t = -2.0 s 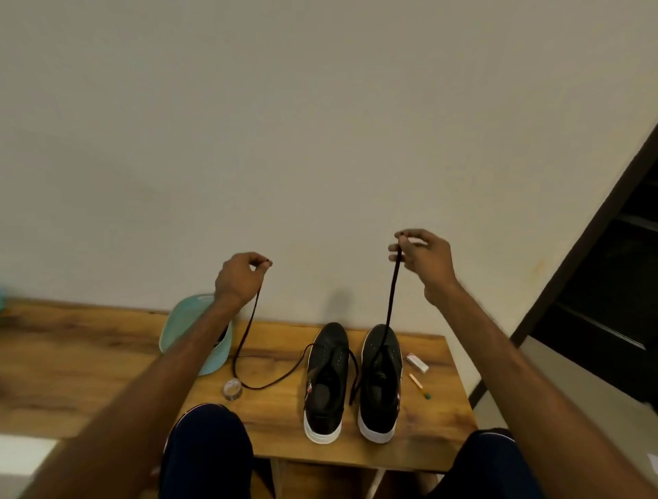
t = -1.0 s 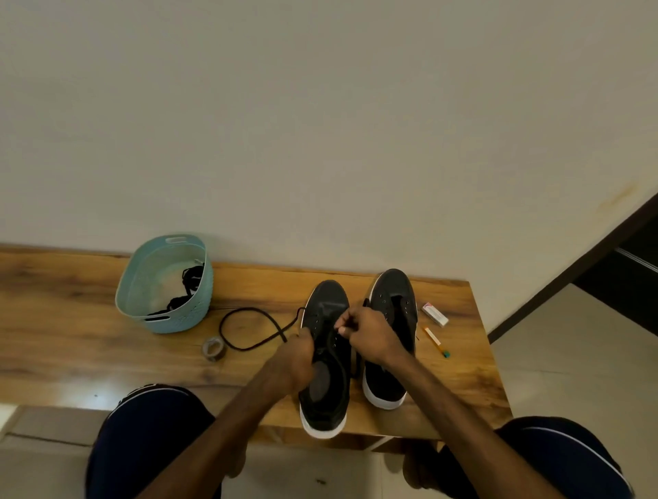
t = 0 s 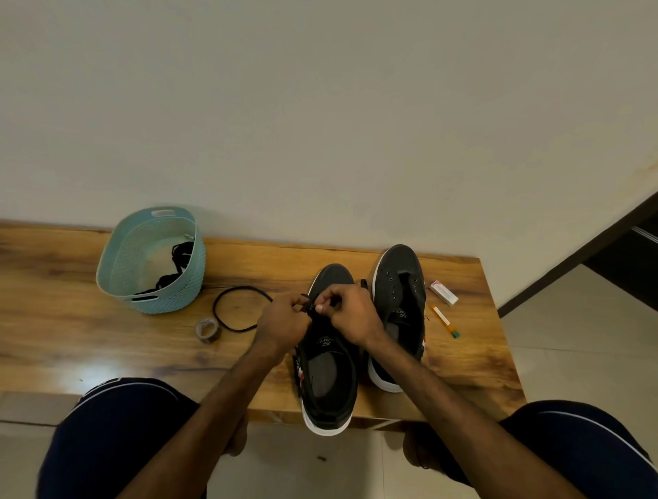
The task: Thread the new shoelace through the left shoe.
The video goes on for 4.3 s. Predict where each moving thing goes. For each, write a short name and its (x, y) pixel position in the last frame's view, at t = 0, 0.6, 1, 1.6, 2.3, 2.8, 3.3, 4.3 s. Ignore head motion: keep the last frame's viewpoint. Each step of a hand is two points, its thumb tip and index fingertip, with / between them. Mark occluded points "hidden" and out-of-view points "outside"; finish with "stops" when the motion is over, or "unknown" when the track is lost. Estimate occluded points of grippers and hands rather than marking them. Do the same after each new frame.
black shoelace: (257, 293) (257, 293) (237, 289) (251, 291) (261, 300) (273, 325) (279, 322) (272, 341)
left hand: (306, 317)/(315, 303) (318, 306)/(319, 303) (292, 268)/(290, 273) (322, 312)/(314, 311) (160, 225)/(159, 238) (240, 282)/(229, 298) (270, 318)/(258, 333) (271, 310)/(267, 307)
right hand: (318, 308)/(317, 304) (324, 302)/(326, 295) (327, 312)/(327, 295) (327, 323)/(344, 294) (332, 331)/(349, 295) (314, 338)/(313, 314) (284, 376)/(280, 359) (274, 262)/(282, 267)

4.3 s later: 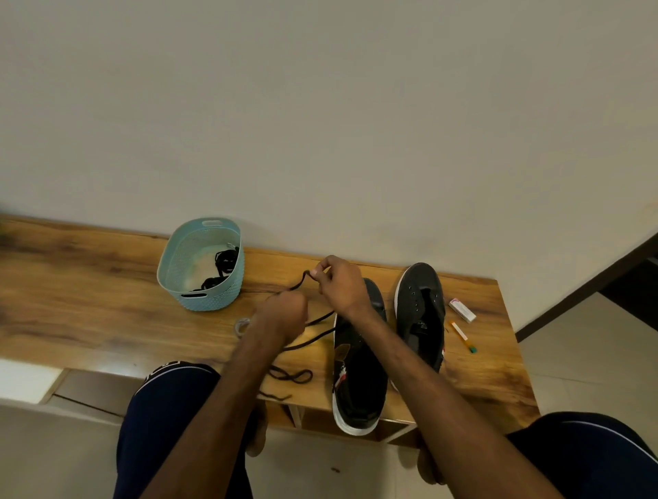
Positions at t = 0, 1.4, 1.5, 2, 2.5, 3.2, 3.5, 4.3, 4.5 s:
black shoelace: (306, 340) (290, 328) (289, 330) (310, 325) (311, 324) (311, 324) (392, 307) (398, 314) (397, 328)
left hand: (307, 311)/(303, 309) (363, 294)/(365, 298) (367, 305)/(368, 308) (375, 317)/(373, 324) (375, 323)/(377, 327) (379, 314)/(371, 326) (377, 320)/(355, 297) (376, 332)/(355, 346) (377, 332)/(356, 346)
right hand: (312, 269)/(317, 275) (366, 345)/(372, 327) (374, 336)/(379, 333) (396, 333)/(380, 324) (396, 332)/(379, 326) (389, 317)/(386, 317) (446, 268)/(441, 268) (422, 287)/(416, 301) (404, 288)/(401, 305)

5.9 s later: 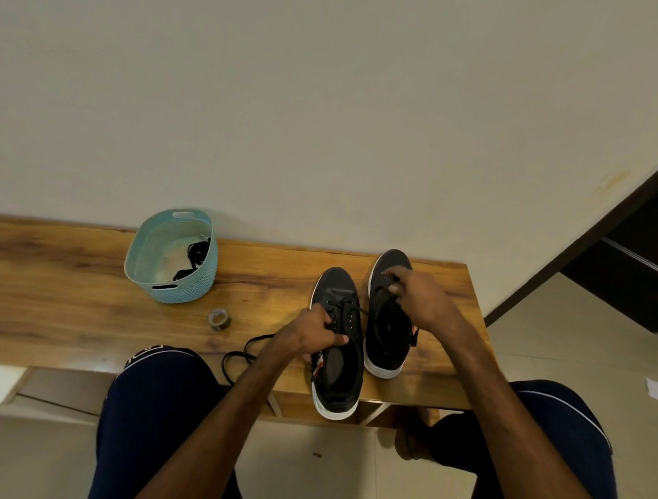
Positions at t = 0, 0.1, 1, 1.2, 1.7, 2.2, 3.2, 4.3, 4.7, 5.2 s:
black shoelace: (364, 313) (364, 313) (332, 311) (332, 309) (332, 311) (320, 301) (331, 317) (304, 323) (303, 326) (305, 303)
left hand: (344, 337)/(331, 323) (345, 337)/(330, 315) (316, 317)/(324, 317) (318, 316)/(324, 315) (327, 313)/(325, 314) (285, 276)/(291, 274) (326, 313)/(312, 309) (299, 278)/(301, 296) (299, 332)/(288, 337) (298, 346)/(290, 346)
right hand: (396, 289)/(392, 275) (397, 291)/(402, 280) (336, 309)/(335, 305) (336, 311)/(339, 303) (333, 308)/(336, 303) (331, 327)/(353, 298) (339, 333)/(353, 328) (333, 336)/(350, 331) (318, 317)/(320, 305) (316, 244)/(316, 253)

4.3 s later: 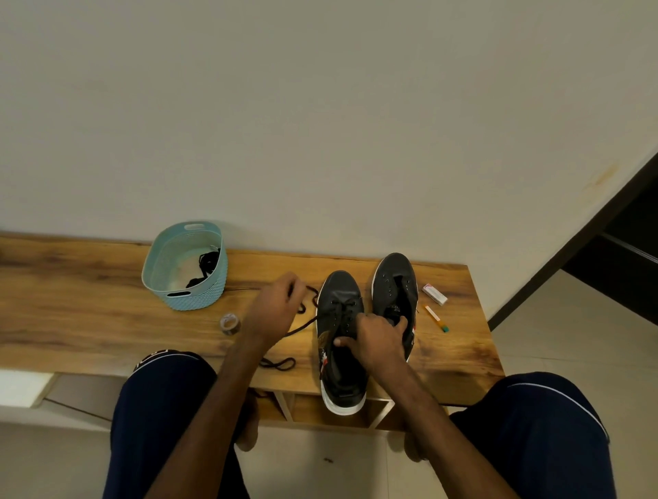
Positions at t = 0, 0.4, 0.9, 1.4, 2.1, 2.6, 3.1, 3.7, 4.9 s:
black shoelace: (308, 321) (309, 327) (310, 304) (321, 272) (293, 300) (293, 313) (305, 312) (300, 328) (278, 334)
left hand: (303, 280)/(306, 296) (305, 332)/(294, 337) (304, 345)/(297, 346) (291, 326)/(294, 317) (289, 254)/(297, 267) (307, 263)/(319, 261) (313, 283)/(324, 286) (338, 271)/(343, 281) (340, 307)/(341, 308)
right hand: (337, 335)/(354, 330) (323, 318)/(325, 307) (319, 248)/(319, 257) (313, 159)/(311, 158) (303, 318)/(303, 313) (331, 277)/(313, 288) (358, 265)/(345, 264) (347, 275)/(340, 267) (370, 322)/(349, 314)

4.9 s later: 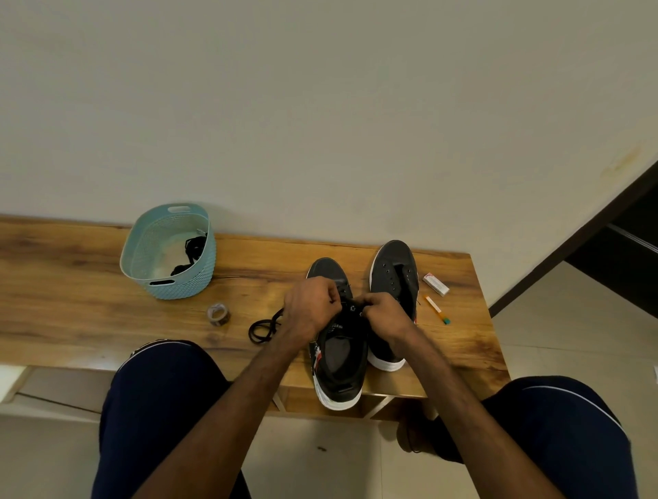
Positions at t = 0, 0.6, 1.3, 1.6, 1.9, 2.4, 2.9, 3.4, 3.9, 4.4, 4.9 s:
black shoelace: (269, 327) (270, 328) (353, 298) (363, 298) (341, 302) (364, 286) (342, 304) (375, 338) (363, 331) (336, 295) (332, 299)
left hand: (337, 298)/(338, 300) (339, 298)/(339, 302) (343, 306)/(323, 290) (344, 312)/(315, 291) (359, 324)/(318, 320) (352, 326)/(313, 316) (349, 326)/(311, 309) (351, 327)/(315, 311) (330, 316)/(320, 306) (319, 304)/(321, 301) (320, 301)/(325, 303)
right hand: (369, 315)/(346, 306) (361, 314)/(344, 308) (379, 291)/(372, 286) (419, 235)/(420, 235) (350, 313)/(351, 305) (421, 228)/(410, 232) (356, 309)/(355, 305) (414, 263)/(409, 268) (401, 274)/(399, 274) (343, 299)/(342, 298) (334, 309)/(334, 309)

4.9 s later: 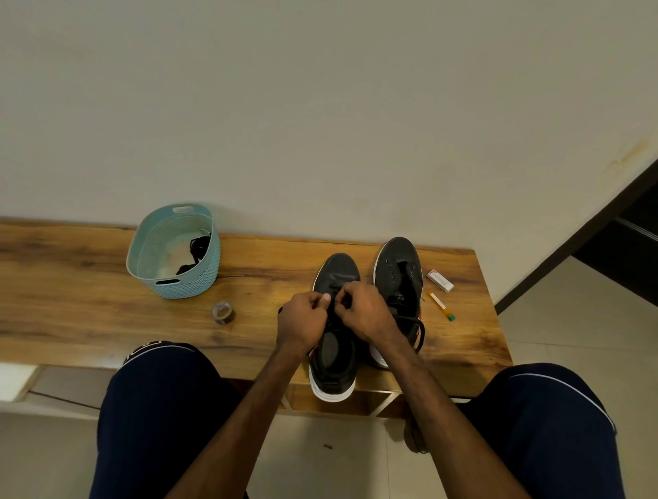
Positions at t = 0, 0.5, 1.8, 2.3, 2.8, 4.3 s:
black shoelace: (334, 296) (337, 305) (307, 294) (320, 307) (328, 306) (286, 343)
black sneaker with white sole: (335, 327) (334, 328) (326, 334) (327, 342) (332, 344) (330, 339)
left hand: (323, 298)/(328, 300) (331, 306)/(330, 301) (273, 250)/(280, 255) (320, 314)/(303, 313) (323, 312)/(322, 325) (272, 336)/(269, 347)
right hand: (336, 306)/(336, 306) (335, 313)/(338, 309) (330, 326)/(347, 294) (343, 331)/(359, 302) (346, 303)/(358, 317) (314, 315)/(312, 300)

